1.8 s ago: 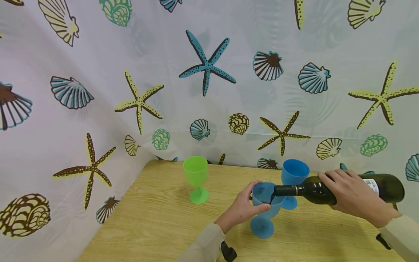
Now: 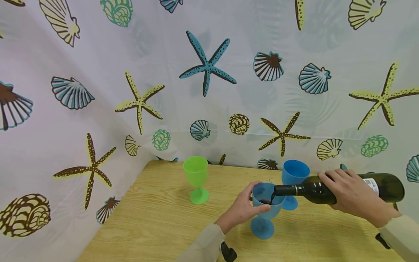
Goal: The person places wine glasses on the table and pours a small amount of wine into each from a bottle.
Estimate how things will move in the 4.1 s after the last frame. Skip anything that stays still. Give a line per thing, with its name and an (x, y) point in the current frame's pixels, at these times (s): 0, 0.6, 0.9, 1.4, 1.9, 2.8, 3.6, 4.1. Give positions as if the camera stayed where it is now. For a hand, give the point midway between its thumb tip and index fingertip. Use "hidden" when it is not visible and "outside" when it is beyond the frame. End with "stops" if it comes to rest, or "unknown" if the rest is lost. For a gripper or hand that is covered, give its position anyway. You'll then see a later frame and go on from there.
dark green wine bottle: (344, 188) (344, 189) (344, 188) (343, 189) (341, 195) (330, 205) (334, 212) (333, 211)
right hand: (301, 185) (300, 184) (300, 183) (300, 184) (298, 188) (294, 196) (301, 201) (304, 198)

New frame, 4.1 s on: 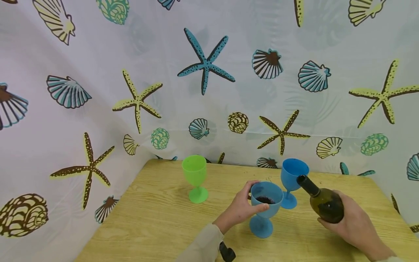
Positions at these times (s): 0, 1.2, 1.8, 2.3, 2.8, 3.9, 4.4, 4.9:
dark green wine bottle: (332, 210) (336, 200) (337, 199) stops
light blue plastic goblet: (265, 207) (265, 207) (265, 207) (265, 204) (265, 197) (261, 180) stops
left hand: (248, 185) (247, 185) (248, 185) (248, 181) (248, 175) (244, 160) (243, 159) (237, 158)
right hand: (303, 197) (312, 184) stops

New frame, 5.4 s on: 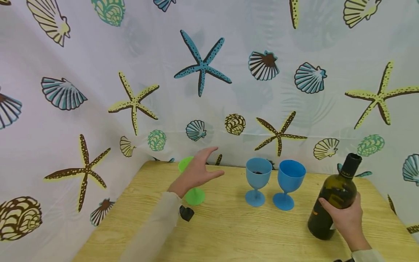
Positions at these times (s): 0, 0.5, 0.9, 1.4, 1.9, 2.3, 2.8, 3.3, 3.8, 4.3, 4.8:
green plastic goblet: (192, 182) (192, 182) (192, 182) (192, 182) (193, 180) (202, 185) (217, 192) (233, 199) (249, 204) (255, 205) (255, 205)
left hand: (209, 157) (185, 159) (182, 162) (181, 160) (183, 162) (192, 166) (204, 172) (220, 179) (234, 183) (240, 183) (240, 184)

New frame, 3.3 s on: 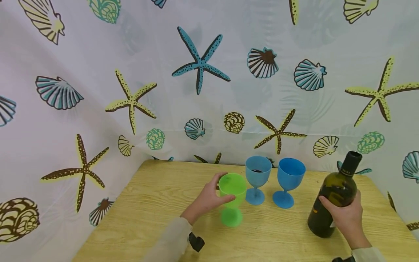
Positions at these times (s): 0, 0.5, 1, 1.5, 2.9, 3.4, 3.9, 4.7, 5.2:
dark green wine bottle: (335, 198) (334, 198) (334, 198) (333, 198) (318, 203) (320, 204) (325, 198) (329, 194) (332, 191)
green plastic goblet: (232, 198) (248, 203) (254, 204) stops
left hand: (219, 178) (233, 182) (239, 182) stops
right hand: (310, 182) (310, 182) (310, 182) (309, 182) (290, 193) (286, 193) (289, 189) (288, 186) (291, 185)

